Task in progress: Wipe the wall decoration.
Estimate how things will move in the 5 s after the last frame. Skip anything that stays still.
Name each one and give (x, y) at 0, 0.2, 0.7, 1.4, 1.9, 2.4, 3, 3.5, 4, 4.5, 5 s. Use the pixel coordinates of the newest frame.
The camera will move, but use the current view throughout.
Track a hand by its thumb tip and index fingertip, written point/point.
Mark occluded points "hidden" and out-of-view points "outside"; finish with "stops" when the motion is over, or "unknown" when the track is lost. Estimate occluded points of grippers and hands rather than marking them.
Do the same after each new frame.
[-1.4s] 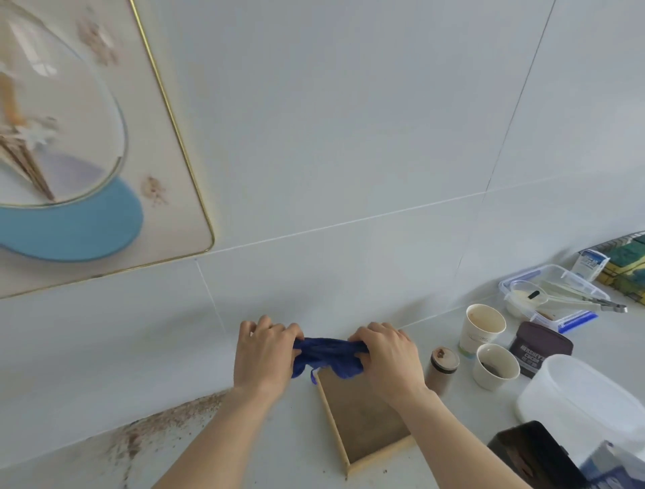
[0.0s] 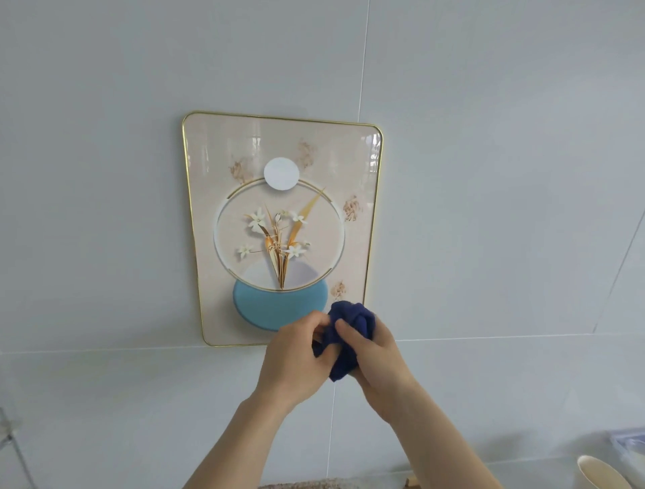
dark blue cloth: (345, 336) (362, 305) (350, 287) (362, 247) (364, 314) (369, 222) (364, 179) (364, 216) (360, 262) (323, 166) (305, 160)
left hand: (332, 342)/(336, 331) (308, 319)/(316, 280) (304, 286)/(313, 251) (306, 287)/(312, 251) (308, 289)/(313, 252) (322, 259)/(316, 213) (320, 262)/(312, 213) (320, 263)/(311, 213) (325, 261)/(312, 212) (314, 258)/(298, 205) (314, 257)/(295, 205)
right hand: (340, 323)/(337, 316) (359, 305)/(364, 287) (322, 311)/(333, 280) (361, 253)/(353, 239) (368, 326)/(347, 312) (368, 224)/(364, 213) (367, 187)/(357, 177) (371, 223)/(358, 212) (367, 274)/(350, 261) (325, 180)/(310, 167) (306, 168)/(294, 160)

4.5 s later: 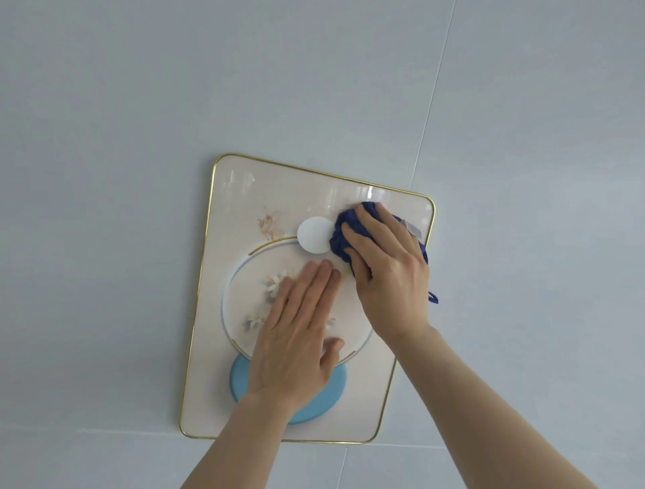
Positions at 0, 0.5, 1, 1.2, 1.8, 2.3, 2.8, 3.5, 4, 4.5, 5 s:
dark blue cloth: (368, 234) (349, 224) (380, 240) (381, 278) (299, 235) (290, 221) (280, 226) (268, 215) (267, 200) (303, 269) (343, 370)
left hand: (337, 337)/(329, 272) (337, 336)/(325, 271) (337, 336)/(327, 271) (337, 337)/(328, 271) (277, 307)/(224, 222) (275, 308)/(224, 223) (278, 309)/(225, 228) (276, 309)/(224, 229) (277, 308)/(225, 227) (277, 308)/(221, 225) (277, 317)/(228, 225)
right hand: (365, 248)/(351, 232) (346, 231)/(334, 222) (372, 242)/(364, 230) (375, 284)/(365, 270) (297, 245)/(291, 232) (281, 225)/(277, 210) (266, 233)/(264, 223) (252, 218)/(254, 211) (252, 199)/(250, 197) (298, 276)/(288, 266) (336, 366)/(328, 368)

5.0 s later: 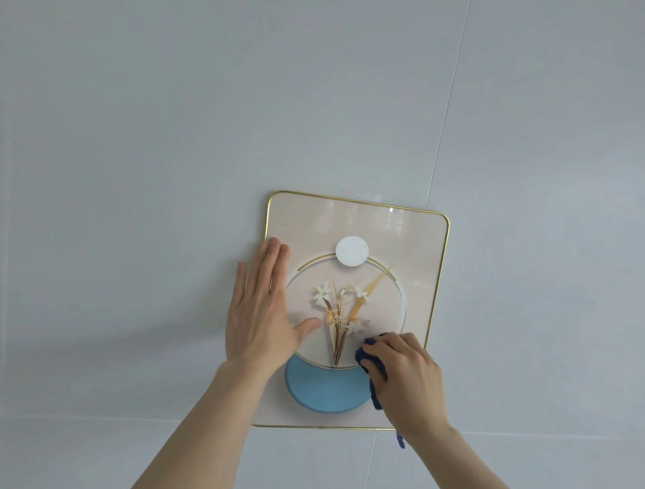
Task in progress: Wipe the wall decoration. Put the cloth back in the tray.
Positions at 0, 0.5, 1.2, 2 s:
dark blue cloth: (377, 363) (398, 468) outside outside
left hand: (322, 319)/(280, 245) (393, 442)/(377, 385) outside outside
right hand: (371, 359)/(364, 361) (380, 423)/(391, 421) outside outside

